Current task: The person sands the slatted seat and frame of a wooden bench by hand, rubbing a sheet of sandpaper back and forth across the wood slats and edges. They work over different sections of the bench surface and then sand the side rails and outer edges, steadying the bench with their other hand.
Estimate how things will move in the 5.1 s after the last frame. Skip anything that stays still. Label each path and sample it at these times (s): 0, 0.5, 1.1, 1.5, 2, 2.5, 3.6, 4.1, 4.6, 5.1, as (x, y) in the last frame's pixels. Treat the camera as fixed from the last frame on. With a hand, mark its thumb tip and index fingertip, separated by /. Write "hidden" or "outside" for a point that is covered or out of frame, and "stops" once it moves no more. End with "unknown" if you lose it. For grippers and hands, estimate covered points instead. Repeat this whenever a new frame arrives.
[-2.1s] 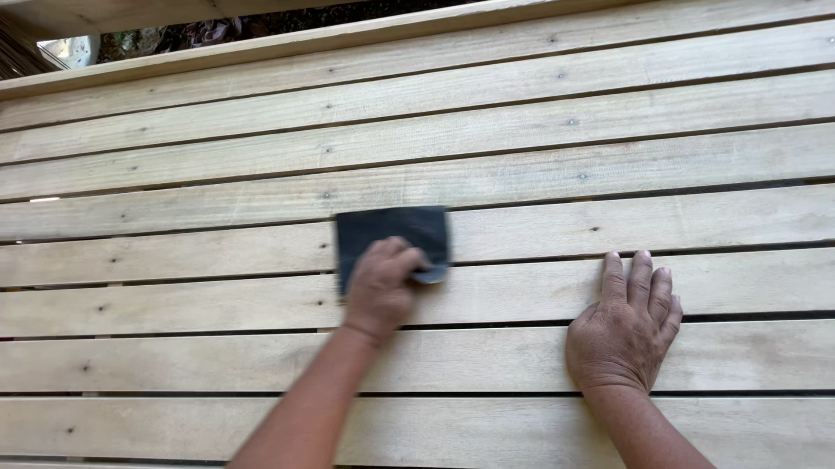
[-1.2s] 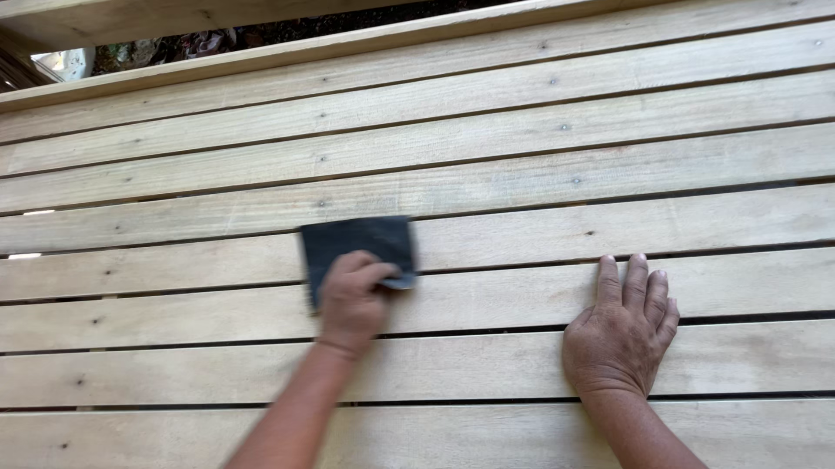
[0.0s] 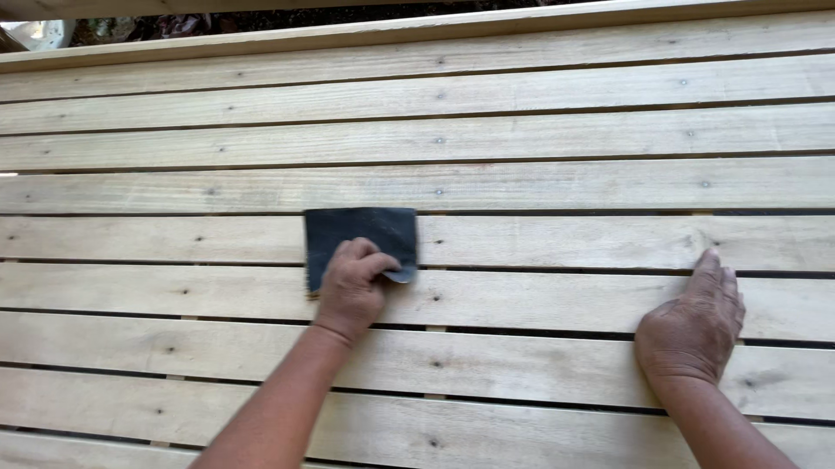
black sandpaper sheet: (361, 249) (449, 250) (508, 245) (551, 241) (453, 243) (389, 241) (644, 250) (638, 250) (432, 242) (635, 251)
left hand: (389, 270)/(396, 267) (477, 276)/(480, 271) (534, 270)/(539, 269) (570, 263)/(584, 267) (488, 274)/(490, 268) (416, 264)/(425, 260) (668, 277)/(685, 281) (676, 282)/(680, 275) (441, 265)/(463, 262) (663, 273)/(675, 272)
right hand: (679, 298)/(719, 250) (693, 300)/(721, 249) (683, 292)/(704, 245) (674, 290)/(694, 242) (663, 296)/(681, 246) (654, 294)/(676, 243) (756, 307)/(778, 266) (749, 305)/(774, 264) (756, 307)/(788, 262) outside

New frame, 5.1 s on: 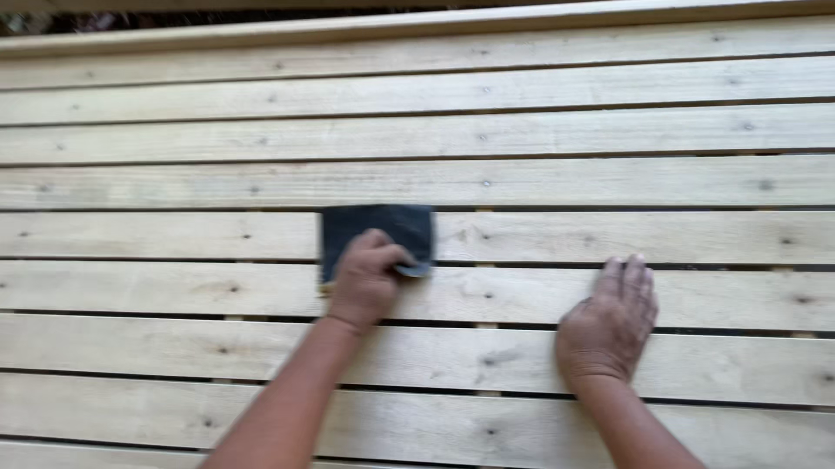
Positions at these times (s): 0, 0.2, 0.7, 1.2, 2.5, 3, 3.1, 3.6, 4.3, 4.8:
black sandpaper sheet: (377, 246) (436, 242) (497, 251) (667, 246) (694, 247) (626, 248) (679, 250) (745, 253) outside (816, 257)
left hand: (405, 267)/(413, 266) (459, 259)/(468, 260) (519, 267)/(533, 267) (703, 270)/(709, 260) (717, 270)/(732, 273) (659, 272)/(667, 274) (705, 270)/(717, 276) (775, 275)/(784, 271) outside outside
right hand: (593, 292)/(623, 251) (705, 294)/(721, 252) (794, 302)/(811, 259) (784, 300)/(804, 256) (780, 294)/(797, 251) (779, 299)/(798, 254) (781, 299)/(801, 255) outside outside outside

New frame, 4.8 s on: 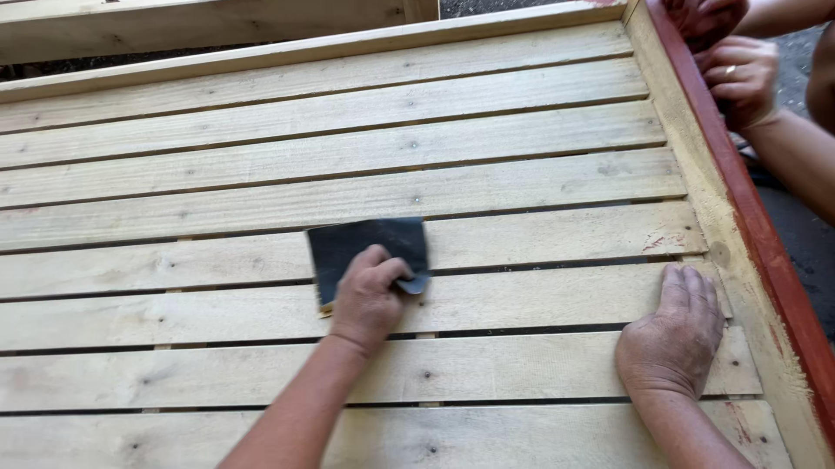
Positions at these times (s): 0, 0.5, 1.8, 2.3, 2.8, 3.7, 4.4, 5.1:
black sandpaper sheet: (369, 263) (468, 255) (609, 242) (608, 243) (642, 243) (525, 257) (565, 258) (406, 276)
left hand: (413, 281)/(409, 280) (504, 280)/(506, 277) (646, 269)/(650, 274) (650, 265)/(648, 270) (678, 261)/(673, 265) (560, 275)/(566, 277) (593, 281)/(601, 286) (420, 293)/(436, 291)
right hand: (663, 309)/(678, 267) (684, 313)/(705, 261) (689, 315)/(736, 263) (679, 315)/(728, 263) (649, 303)/(724, 266) (654, 321)/(695, 272) (644, 323)/(658, 282) (607, 321)/(609, 296)

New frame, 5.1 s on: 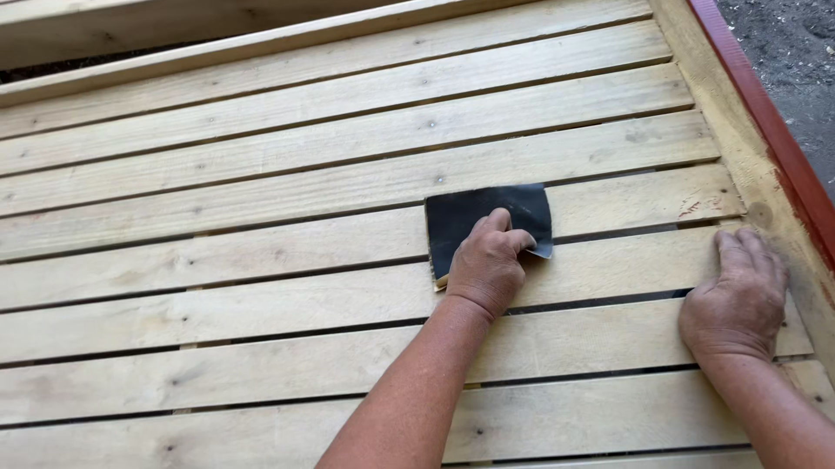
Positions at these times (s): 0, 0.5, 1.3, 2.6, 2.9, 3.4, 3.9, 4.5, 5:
black sandpaper sheet: (489, 232) (354, 249) (274, 256) (335, 186) (244, 195) (383, 177) (617, 135) (600, 144) (552, 155)
left hand: (507, 250)/(525, 245) (380, 263)/(394, 256) (289, 274)/(306, 269) (351, 209)/(368, 202) (267, 215)/(278, 205) (404, 196)/(420, 190) (652, 149)/(661, 157) (627, 165)/(636, 168) (585, 170)/(593, 177)
right hand: (724, 263)/(722, 236) (482, 271)/(520, 229) (435, 272)/(467, 233) (431, 267)/(464, 230) (433, 267)/(466, 226) (541, 246)/(563, 204) (646, 224)/(681, 194) (648, 238)/(680, 200) (634, 241)/(661, 202)

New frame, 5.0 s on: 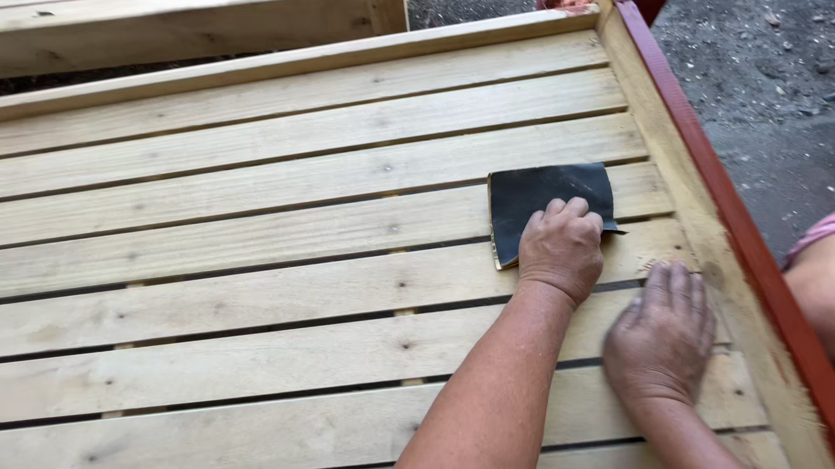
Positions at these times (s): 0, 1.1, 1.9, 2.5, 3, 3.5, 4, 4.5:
black sandpaper sheet: (552, 211) (87, 268) outside outside outside outside outside outside
left hand: (586, 230)/(594, 236) (109, 286)/(122, 279) (9, 301)/(8, 297) outside outside outside outside outside
right hand: (635, 301)/(662, 261) (244, 317)/(292, 280) (203, 311)/(255, 278) (200, 308)/(250, 274) (14, 357)/(53, 314) outside outside outside

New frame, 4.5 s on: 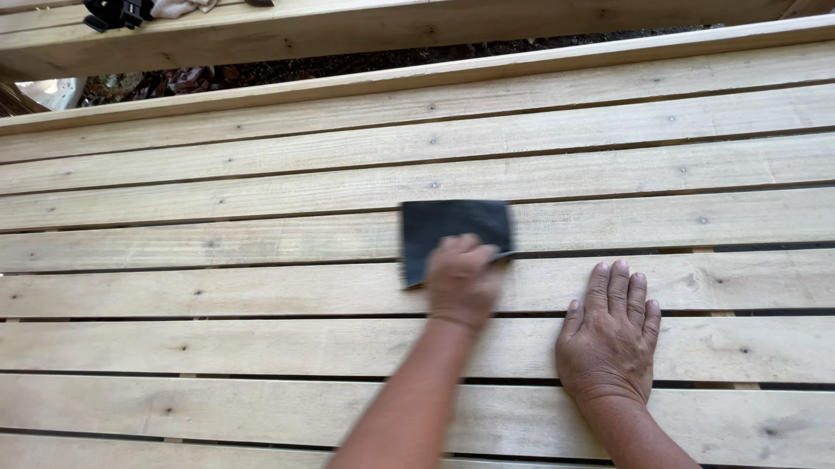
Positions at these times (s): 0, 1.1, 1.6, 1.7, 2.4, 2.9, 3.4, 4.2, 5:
black sandpaper sheet: (457, 238) (383, 246) (305, 250) (290, 251) (272, 247) (267, 249) (204, 253) (214, 255) (154, 257)
left hand: (486, 263)/(494, 255) (424, 260)/(418, 258) (344, 265)/(340, 262) (329, 267)/(325, 267) (284, 269)/(291, 279) (290, 264)/(294, 268) (224, 273)/(237, 264) (244, 272)/(248, 265) (164, 274)/(176, 273)
right hand: (577, 302)/(611, 264) (580, 304)/(622, 268) (578, 303)/(604, 271) (552, 299)/(591, 268) (360, 304)/(394, 273) (366, 304)/(400, 273) (369, 307)/(402, 276) (369, 302)/(400, 271) (157, 305)/(185, 274)

